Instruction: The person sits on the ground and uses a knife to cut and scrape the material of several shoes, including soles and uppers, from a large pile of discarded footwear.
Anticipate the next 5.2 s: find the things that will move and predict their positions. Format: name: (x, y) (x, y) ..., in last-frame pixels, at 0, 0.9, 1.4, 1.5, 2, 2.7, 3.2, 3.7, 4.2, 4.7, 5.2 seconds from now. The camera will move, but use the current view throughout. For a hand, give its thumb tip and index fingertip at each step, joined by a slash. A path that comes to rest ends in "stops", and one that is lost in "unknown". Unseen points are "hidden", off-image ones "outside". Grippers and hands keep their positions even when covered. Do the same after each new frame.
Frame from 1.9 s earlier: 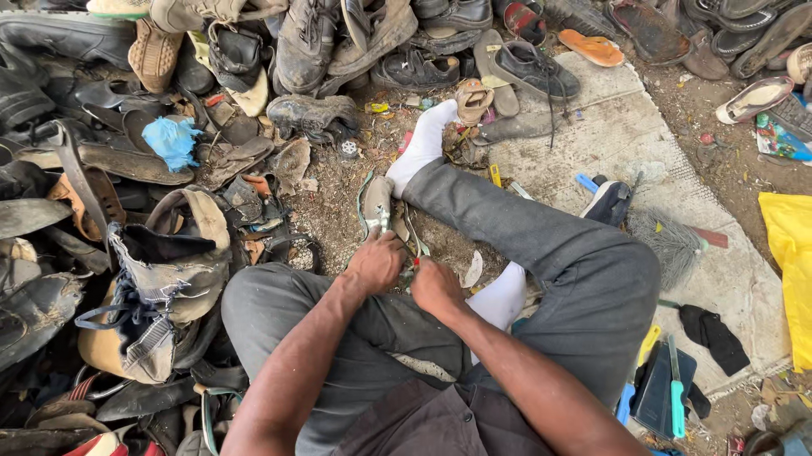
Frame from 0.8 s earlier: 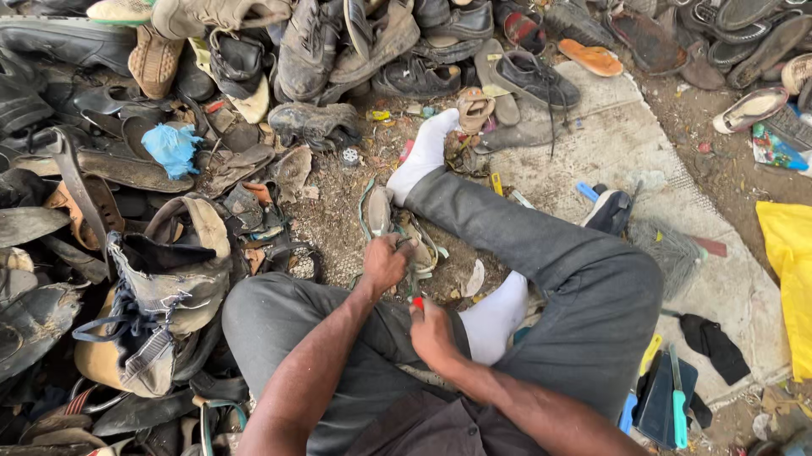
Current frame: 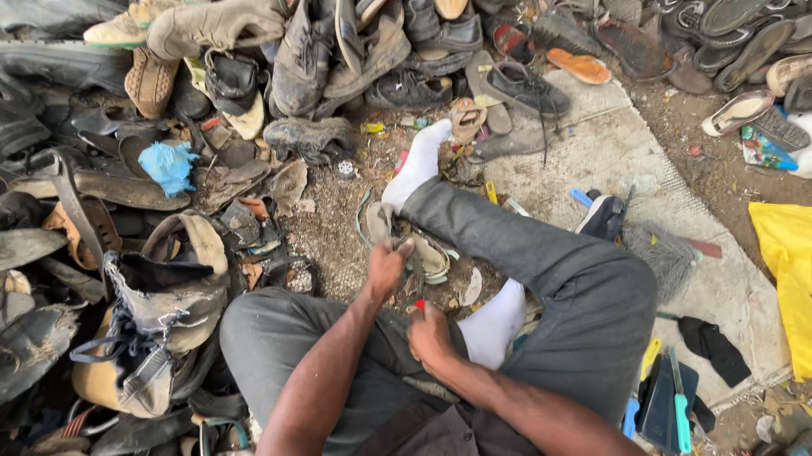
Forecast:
red-handled knife: (420, 300) (432, 253) (435, 252) (429, 249) (423, 266) (409, 264) (423, 264) (445, 278) (423, 254) (410, 272) (411, 275)
worn gray and teal sneaker with dark sole: (400, 243) (380, 253) (378, 259) (378, 258) (374, 259) (370, 254) (369, 253) (390, 246) stops
left hand: (415, 239)/(417, 247) (421, 248)/(394, 233) (412, 243)/(406, 249) (412, 243)/(405, 248) (410, 243)/(403, 243) (392, 237)/(388, 234) (382, 223)/(381, 227) (417, 251)/(388, 218) (387, 244)/(378, 239) (383, 237)/(384, 236) (378, 224)/(376, 223)
right hand: (412, 305)/(411, 312) (436, 266)/(440, 271) (441, 267)/(445, 276) (435, 256)/(440, 263) (422, 270)/(425, 283) (406, 272)/(409, 283) (426, 271)/(428, 276) (444, 276)/(448, 279) (427, 256)/(429, 258) (414, 270)/(417, 267) (415, 286)/(417, 284)

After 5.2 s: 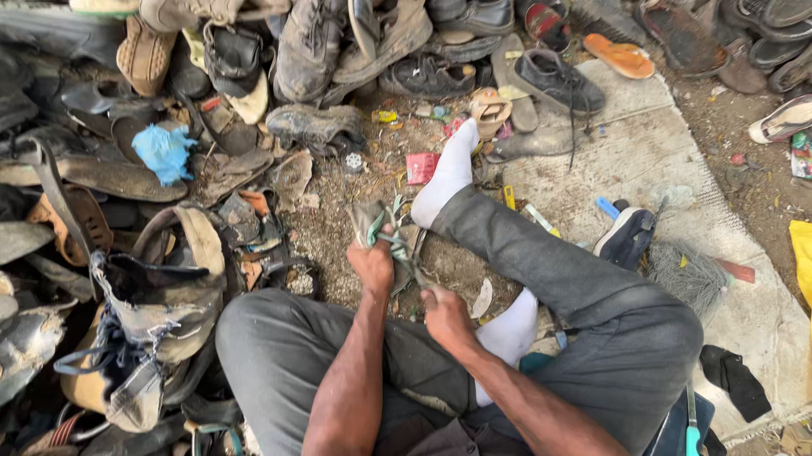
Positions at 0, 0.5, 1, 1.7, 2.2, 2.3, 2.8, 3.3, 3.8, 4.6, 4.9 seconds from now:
red-handled knife: (421, 281) (424, 300) (424, 309) (449, 302) (439, 286) (421, 283) (431, 302) (416, 291) (432, 289) (456, 285) (451, 283)
worn gray and teal sneaker with dark sole: (393, 251) (394, 260) (403, 264) (412, 257) (410, 255) (405, 254) (404, 253) (397, 246) (397, 246) (407, 250) (400, 241)
gray and teal fabric shoe upper: (379, 231) (382, 252) (331, 270) (365, 374) (365, 374) (365, 374) (365, 374) hidden hidden hidden hidden
left hand: (388, 228)/(387, 226) (390, 234)/(386, 221) (336, 234)/(327, 233) (402, 293)/(400, 289) (409, 285)/(403, 291) (408, 290)/(400, 295) (402, 297)/(390, 294) (390, 289)/(377, 287) (389, 296)/(379, 297) (403, 264)/(394, 259) (335, 251)/(336, 242)
right hand: (425, 294)/(427, 290) (427, 308)/(428, 311) (432, 325)/(427, 327) (455, 315)/(451, 317) (446, 296)/(450, 298) (429, 291)/(436, 293) (435, 312)/(436, 310) (423, 304)/(425, 302) (412, 299)/(409, 291) (465, 299)/(467, 299) (459, 298)/(462, 299)

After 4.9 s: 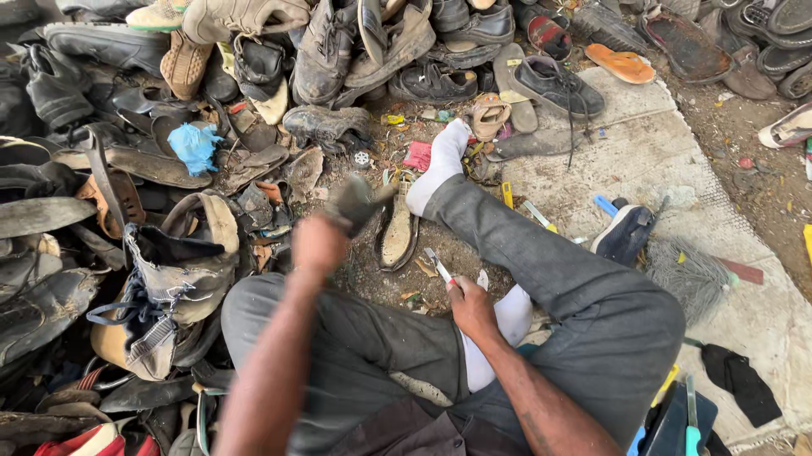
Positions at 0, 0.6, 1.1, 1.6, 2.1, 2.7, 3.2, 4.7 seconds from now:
red-handled knife: (443, 271) (394, 240) (474, 277) (644, 59) (522, 116) (428, 266) (397, 264) (409, 216)
worn gray and teal sneaker with dark sole: (397, 232) (389, 223) (415, 272) hidden hidden hidden hidden hidden
flat gray-brown sandal: (515, 89) (515, 89) (515, 89) (515, 89) (515, 83) (377, 236) (365, 248) (404, 214)
left hand: (337, 237)/(338, 229) (269, 207)/(268, 205) (342, 204)/(338, 204) (384, 248)/(367, 218) (384, 265)/(368, 216) (357, 189)/(345, 179) (356, 191)/(342, 186) (382, 244)/(399, 213)
right hand: (450, 284)/(453, 287) (379, 256)/(393, 264) (457, 293)/(461, 296) (622, 71)/(603, 84) (510, 125)/(526, 117) (408, 283)/(408, 261) (381, 268)/(391, 267) (391, 230)/(393, 243)

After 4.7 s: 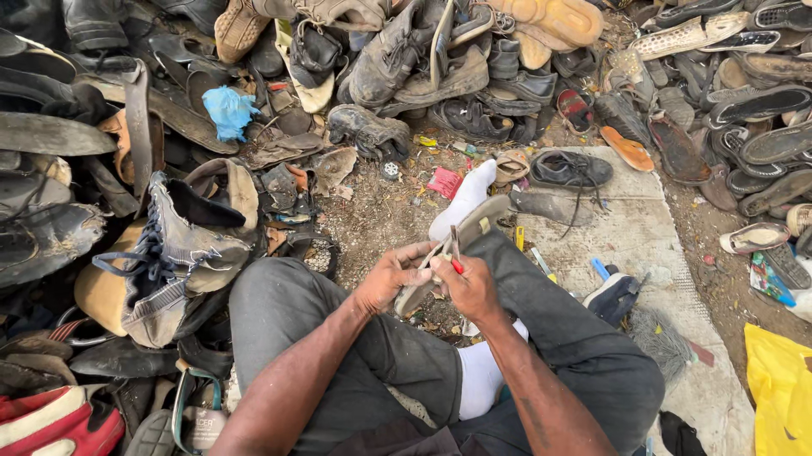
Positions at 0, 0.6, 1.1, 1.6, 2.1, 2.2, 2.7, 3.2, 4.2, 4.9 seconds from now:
red-handled knife: (455, 253) (446, 272) (456, 292) (417, 247) (400, 267) (403, 269) (421, 288) (407, 278) (427, 252) (415, 252)
flat gray-brown sandal: (453, 251) (466, 256) (461, 282) (419, 227) (417, 239) (423, 243) (434, 257) (390, 225) (399, 236) (398, 244)
left hand: (429, 275)/(444, 248) (423, 260)/(425, 264) (428, 273)/(429, 273) (391, 242)/(387, 245) (395, 234)/(379, 253) (390, 231)/(385, 254) (397, 235)/(396, 259) (371, 228)/(381, 248) (376, 234)/(379, 250) (381, 220)/(372, 220)
right hand: (437, 263)/(431, 274) (432, 269)/(434, 283) (431, 293)/(432, 304) (402, 257)/(409, 273) (389, 281)/(393, 287) (390, 285)/(396, 292) (409, 306)/(421, 317) (393, 280)/(403, 295) (405, 262)/(399, 271) (391, 264)/(387, 272)

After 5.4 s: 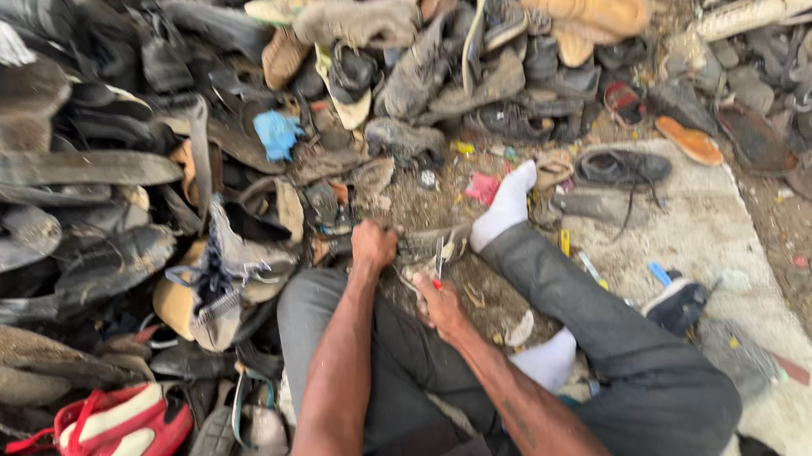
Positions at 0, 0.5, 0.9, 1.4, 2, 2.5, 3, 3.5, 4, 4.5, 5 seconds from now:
red-handled knife: (439, 270) (443, 244) (442, 239) (475, 340) (469, 330) (493, 369) (559, 330) (476, 265) (461, 268) (459, 284) (471, 173)
flat gray-brown sandal: (429, 248) (439, 247) (437, 241) (434, 282) (417, 285) (422, 310) (416, 280) (435, 284) (435, 285) (423, 278) (438, 263)
left hand: (401, 228)/(393, 234) (413, 223)/(415, 230) (418, 228)/(412, 223) (405, 206)/(390, 222) (378, 203)/(366, 221) (364, 204)/(357, 222) (379, 190)/(367, 199) (391, 213)/(374, 199) (449, 259)/(442, 267) (410, 234)/(406, 242) (419, 197)/(401, 223)
right hand: (418, 281)/(417, 293) (417, 252)/(419, 272) (417, 254)/(419, 271) (469, 324)/(451, 338) (441, 344)/(450, 363) (462, 387)/(469, 400) (522, 339)/(534, 350) (453, 273)/(459, 281) (451, 287)/(474, 291) (450, 290)/(467, 299) (453, 190)/(467, 161)

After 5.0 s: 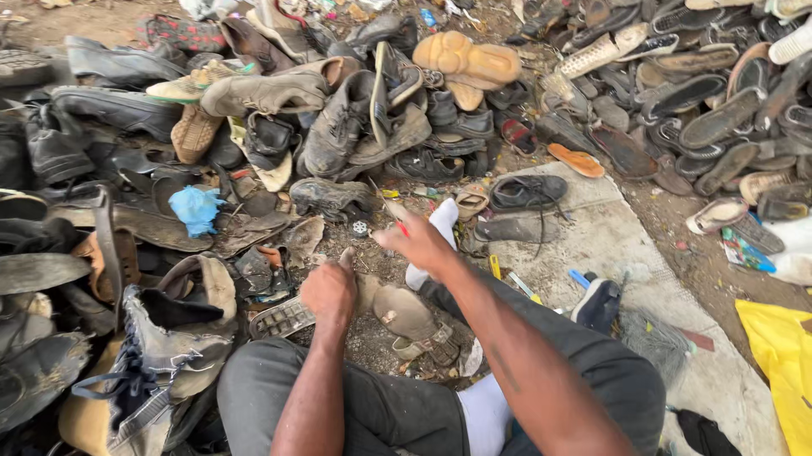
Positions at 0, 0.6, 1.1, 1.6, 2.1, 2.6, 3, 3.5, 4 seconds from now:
red-handled knife: (395, 219) (405, 278) (405, 282) (384, 302) (404, 307) hidden hidden hidden (326, 345)
flat gray-brown sandal: (381, 310) (390, 312) (396, 317) (376, 310) (375, 306) (389, 299) (383, 286) (293, 292) (367, 313)
left hand: (351, 250)/(338, 279) (371, 258)/(360, 288) (388, 278)/(379, 290) (378, 279)/(364, 293) (385, 282)/(374, 288) (368, 265)/(365, 268) (368, 251)/(393, 273) (325, 255)/(317, 273) (397, 296)/(385, 307)
right hand: (380, 238)/(389, 209) (391, 299)/(409, 296) (390, 299)/(419, 300) (389, 305)/(401, 307) (393, 311)/(403, 316) (397, 295)/(387, 283) (393, 289)/(388, 273) (428, 333)/(434, 332) (356, 285)/(366, 283)

